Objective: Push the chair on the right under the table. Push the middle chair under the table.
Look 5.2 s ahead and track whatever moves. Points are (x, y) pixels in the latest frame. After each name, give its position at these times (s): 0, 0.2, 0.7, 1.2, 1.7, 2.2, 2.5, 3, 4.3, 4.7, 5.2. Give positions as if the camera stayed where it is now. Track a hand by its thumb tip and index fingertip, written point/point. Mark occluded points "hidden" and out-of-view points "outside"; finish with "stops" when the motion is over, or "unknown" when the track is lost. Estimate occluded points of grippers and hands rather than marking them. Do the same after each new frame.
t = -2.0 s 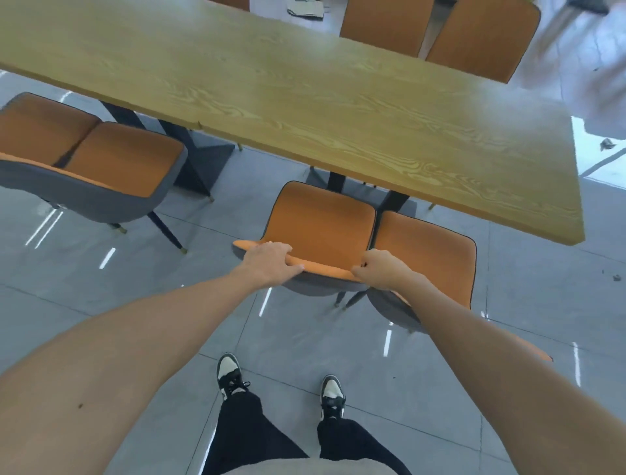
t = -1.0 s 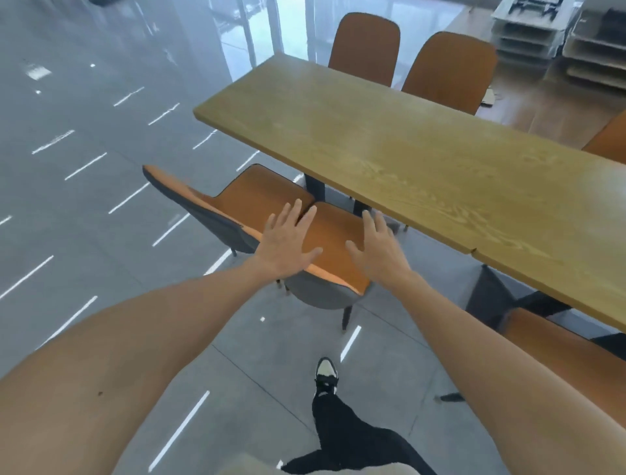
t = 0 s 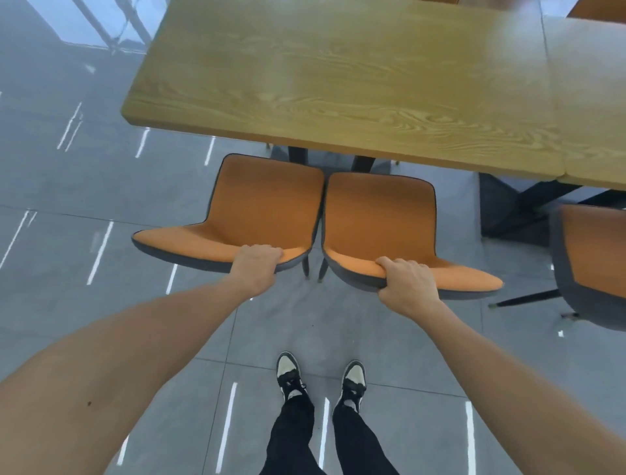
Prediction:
orange chair with grey back: (254, 217) (255, 218) (253, 219) (253, 220) (252, 216) (243, 212) (234, 226) stops
orange chair with grey back: (386, 235) (385, 234) (380, 238) (379, 239) (376, 238) (373, 235) (374, 204) stops
left hand: (269, 266)/(274, 260) (272, 264)/(279, 258) (269, 267)/(277, 258) (269, 267)/(277, 260) (279, 272)/(277, 263) (258, 247)/(252, 238) (184, 195)/(181, 180) (42, 89)/(45, 70) outside outside outside
right hand: (385, 286)/(378, 266) (383, 284)/(376, 269) (366, 285)/(358, 272) (366, 290)/(359, 280) (356, 289)/(354, 271) (309, 255)/(318, 255) (225, 201)/(240, 192) (62, 93)/(91, 72) outside outside outside

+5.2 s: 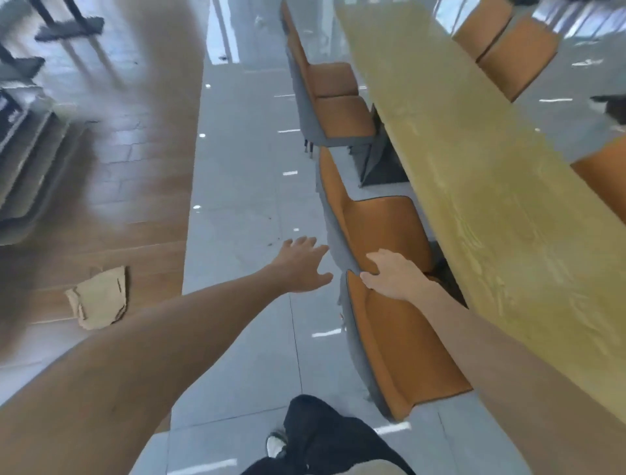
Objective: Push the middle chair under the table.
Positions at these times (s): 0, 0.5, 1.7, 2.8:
orange chair with grey back: (372, 223) (372, 223) (365, 207) (364, 216)
orange chair with grey back: (401, 348) (401, 348) (389, 301) (389, 302)
left hand: (331, 273)/(324, 245) (340, 225)/(351, 209) (333, 216)/(332, 210) (334, 221)/(333, 217)
right hand: (363, 271)/(370, 254) (369, 243)/(390, 246) (337, 281)/(340, 280) (332, 290)/(337, 283)

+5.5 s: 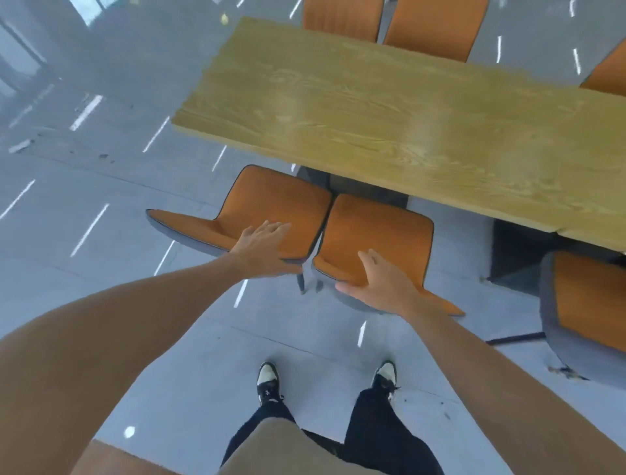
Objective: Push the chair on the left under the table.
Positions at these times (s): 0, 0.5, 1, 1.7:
orange chair with grey back: (259, 214) (246, 211) (248, 205) (247, 212)
orange chair with grey back: (377, 250) (356, 250) stops
left hand: (301, 266)/(286, 221) (247, 256)/(254, 258) (255, 246)/(262, 249) (258, 261)/(268, 260)
right hand: (339, 282)/(361, 251) (344, 290)/(344, 280) (347, 290)/(340, 283) (349, 299)/(340, 289)

